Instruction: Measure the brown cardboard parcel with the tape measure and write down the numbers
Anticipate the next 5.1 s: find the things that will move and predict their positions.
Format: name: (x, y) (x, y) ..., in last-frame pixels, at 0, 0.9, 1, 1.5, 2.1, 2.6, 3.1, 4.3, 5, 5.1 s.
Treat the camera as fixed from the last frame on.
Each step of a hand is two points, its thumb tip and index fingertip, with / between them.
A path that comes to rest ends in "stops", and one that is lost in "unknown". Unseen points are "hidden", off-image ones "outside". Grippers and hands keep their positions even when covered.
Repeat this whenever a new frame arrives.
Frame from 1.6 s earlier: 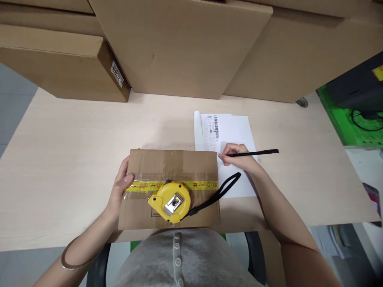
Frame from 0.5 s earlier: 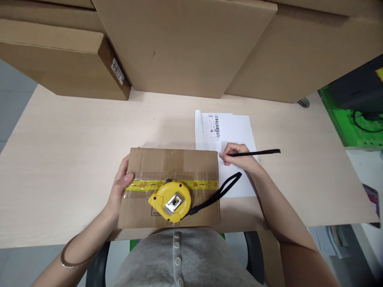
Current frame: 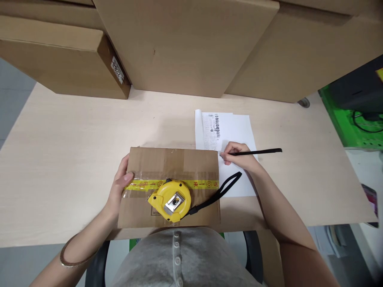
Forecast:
black pen: (252, 152) (250, 153) (250, 153) (250, 152) (251, 153) (249, 153) (249, 153) (249, 153) (245, 140) (232, 142)
right hand: (218, 155)/(226, 157) (217, 155)/(225, 158) (217, 155)/(225, 157) (217, 156)/(226, 158) (219, 156)/(226, 158) (217, 155)/(225, 157) (217, 155)/(225, 158) (218, 156)/(226, 158) (221, 149)/(233, 158) (222, 151)/(239, 162)

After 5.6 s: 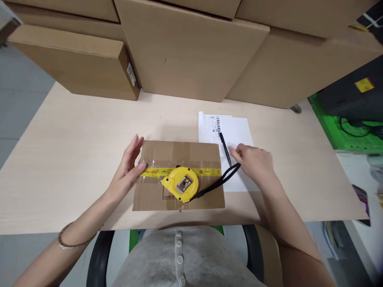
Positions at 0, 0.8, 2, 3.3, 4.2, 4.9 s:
brown SF cardboard parcel with yellow tape: (180, 175) (168, 179) (181, 175) (181, 179) (187, 177) (183, 177)
yellow tape measure with black strap: (182, 183) (146, 170) (241, 169) (244, 170) hidden (190, 170)
left hand: (145, 161)/(141, 138) (123, 156)/(153, 155) (140, 165)/(151, 155) (134, 156)/(155, 153) (104, 184)/(139, 147) (133, 170)/(146, 156)
right hand: (229, 149)/(236, 158) (149, 184)/(145, 161) (234, 176)/(233, 159) (241, 163)/(236, 167) unknown

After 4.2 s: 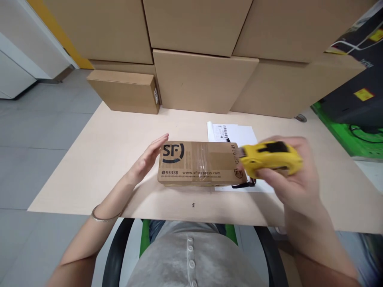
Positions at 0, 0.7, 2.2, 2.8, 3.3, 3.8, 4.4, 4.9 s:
brown SF cardboard parcel with yellow tape: (201, 163) (198, 163) (196, 166) (199, 169) (197, 171) stops
yellow tape measure with black strap: hidden (204, 153) (207, 155) (242, 132) (237, 124) (191, 133) (237, 140) (206, 137)
left hand: (142, 163)/(165, 141) (161, 157)/(169, 149) (150, 175)/(164, 155) (184, 211)/(190, 184) (156, 172)/(172, 146) (176, 131)/(188, 133) (184, 138)/(191, 133) (183, 137)/(192, 132)

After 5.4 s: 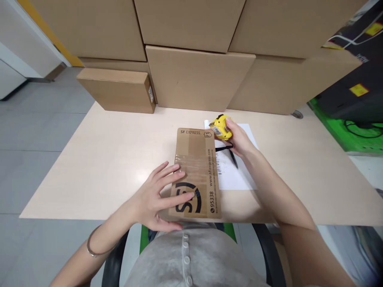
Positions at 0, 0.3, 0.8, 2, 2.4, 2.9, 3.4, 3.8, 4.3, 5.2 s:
yellow tape measure with black strap: (221, 128) (253, 132) (235, 161) (202, 175) stops
black pen: (233, 157) (233, 157) (233, 157) (230, 146) (252, 150) stops
left hand: (178, 229)/(190, 195) (153, 179)/(148, 156) (165, 160)/(167, 150) (159, 160)/(161, 148) (161, 161)/(161, 149) (164, 161)/(166, 143) stops
right hand: (225, 115)/(217, 123) (250, 124)/(243, 128) (228, 155)/(231, 156) (228, 154)/(232, 164) (225, 157)/(233, 157) stops

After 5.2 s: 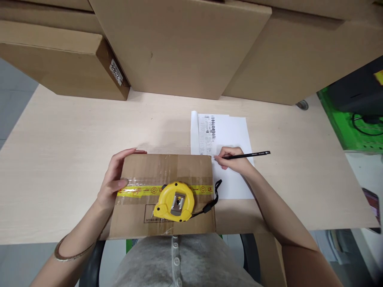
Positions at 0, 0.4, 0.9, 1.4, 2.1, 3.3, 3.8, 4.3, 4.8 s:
yellow tape measure with black strap: (176, 202) (176, 202) (176, 202) (176, 202) (176, 202) (153, 204) (130, 195) (237, 189) (236, 186)
black pen: (243, 155) (242, 155) (242, 155) (243, 155) (244, 154) (206, 154) stops
left hand: (128, 179)/(134, 151) (128, 180)/(134, 152) (127, 179)/(134, 151) (129, 180)/(134, 151) (128, 179)/(133, 151) (108, 172)/(142, 164) (118, 183)/(142, 166) (124, 184)/(141, 165) (123, 183)/(139, 165)
right hand: (212, 158)/(222, 162) (212, 157)/(222, 162) (212, 158)/(222, 162) (212, 158)/(222, 163) (212, 157)/(223, 161) (150, 216)/(149, 187) (134, 204)/(126, 194) (235, 199)/(246, 183) (232, 195)/(238, 173)

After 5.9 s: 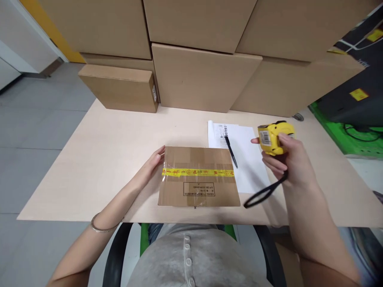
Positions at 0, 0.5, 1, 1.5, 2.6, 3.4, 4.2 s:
brown SF cardboard parcel with yellow tape: (199, 176) (197, 177) (210, 169) (207, 171) (208, 166) (205, 186) (210, 182)
yellow tape measure with black strap: (275, 138) (271, 168) (316, 168) (173, 156) (277, 159) (256, 138) (227, 115)
left hand: (157, 155)/(167, 145) (158, 159)/(158, 135) (168, 194)/(173, 147) (157, 147)/(175, 147) (166, 160)/(176, 146) (169, 212)/(171, 184) (163, 165)/(177, 146)
right hand: (268, 134)/(255, 142) (265, 165)/(260, 166) (292, 170)/(306, 159) (168, 166)/(159, 155) (267, 168)/(264, 148) (247, 137)/(252, 138) (215, 123)/(220, 106)

